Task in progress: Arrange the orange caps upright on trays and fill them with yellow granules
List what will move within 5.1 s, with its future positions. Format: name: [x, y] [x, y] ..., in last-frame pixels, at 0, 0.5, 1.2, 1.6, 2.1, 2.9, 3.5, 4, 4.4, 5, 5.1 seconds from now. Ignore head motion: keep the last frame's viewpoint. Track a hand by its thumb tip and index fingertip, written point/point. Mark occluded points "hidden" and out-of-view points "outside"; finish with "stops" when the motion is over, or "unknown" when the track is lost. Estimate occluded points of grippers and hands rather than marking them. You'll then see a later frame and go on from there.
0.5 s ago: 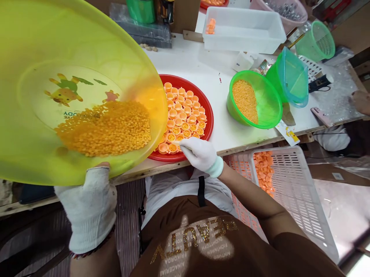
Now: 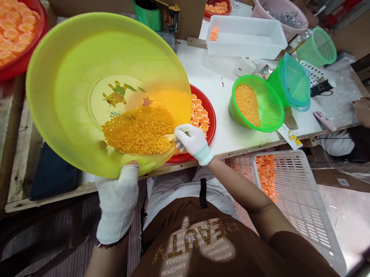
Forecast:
large yellow-green basin of granules: [109, 95] [58, 95] [90, 95] [76, 94] [72, 94] [66, 93] [56, 91] [47, 90] [73, 91] [29, 90] [36, 90]
small white plastic spoon: [172, 138] [177, 139] [164, 134] [168, 131] [168, 136] [154, 137] [167, 135] [158, 129] [160, 132] [167, 126] [166, 125]
left hand: [135, 158]/[131, 154] [108, 162]/[86, 152] [125, 161]/[116, 155] [120, 161]/[107, 152] unknown
right hand: [176, 132]/[175, 133] [180, 133]/[180, 135] [168, 131]/[166, 134] [176, 124]/[177, 126] [172, 138]/[170, 140] [159, 130]/[158, 131] [170, 131]/[169, 133] [163, 126]/[162, 129] [164, 124]/[166, 126] [171, 130]/[169, 131] [172, 129]/[168, 130]

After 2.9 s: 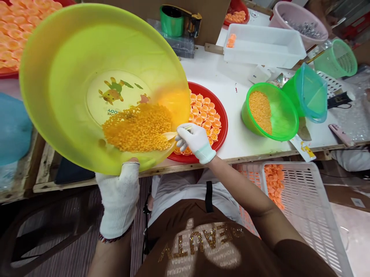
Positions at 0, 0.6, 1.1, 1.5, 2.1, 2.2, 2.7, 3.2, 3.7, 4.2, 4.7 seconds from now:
large yellow-green basin of granules: [105, 89] [99, 87] [92, 85] [112, 88] [80, 85] [85, 85] [135, 90] [116, 87] [93, 79] [137, 90] [112, 84]
small white plastic spoon: [172, 135] [184, 135] [178, 128] [178, 131] [185, 126] [185, 125] [185, 127] [192, 121] [195, 119] [187, 126] [204, 121]
right hand: [177, 129]/[176, 130] [188, 131]/[186, 133] [183, 126]/[181, 128] [183, 124]/[184, 126] [189, 130]/[186, 131] [190, 129]/[186, 129] [191, 122]/[190, 123] [203, 115]/[202, 118] [200, 121]/[197, 123] [192, 121]/[191, 123] [210, 115]/[210, 118]

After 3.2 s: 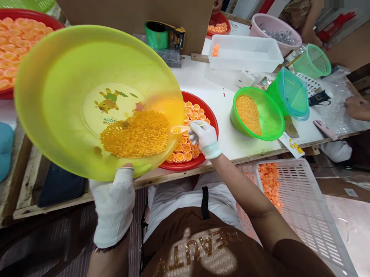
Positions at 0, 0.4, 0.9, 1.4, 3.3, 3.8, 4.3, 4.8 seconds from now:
large yellow-green basin of granules: [99, 103] [75, 97] [121, 105] [95, 101] [104, 98] [130, 104] [122, 100] [114, 95]
small white plastic spoon: [180, 129] [184, 127] [176, 134] [193, 128] [200, 122] [182, 135] [208, 126] [191, 128]
left hand: [129, 161]/[114, 150] [117, 162]/[93, 150] [141, 161]/[131, 152] [131, 161]/[112, 148] [135, 156]/[119, 143] [148, 158]/[139, 151] unknown
right hand: [190, 123]/[190, 125] [188, 128]/[186, 131] [181, 129]/[180, 132] [198, 122]/[198, 125] [204, 123]/[201, 123] [186, 129]/[187, 131] [214, 122]/[212, 124] [197, 127]/[194, 128]

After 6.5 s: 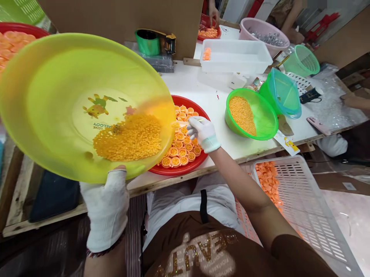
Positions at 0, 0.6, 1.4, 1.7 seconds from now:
large yellow-green basin of granules: [88, 108] [73, 107] hidden hidden
small white plastic spoon: [184, 124] [180, 120] [164, 133] [159, 138]
left hand: [127, 163]/[105, 149] [121, 165]/[95, 151] unknown
right hand: [188, 118]/[189, 120] [185, 118]/[182, 121] [171, 125]/[172, 127] [165, 131]/[164, 133]

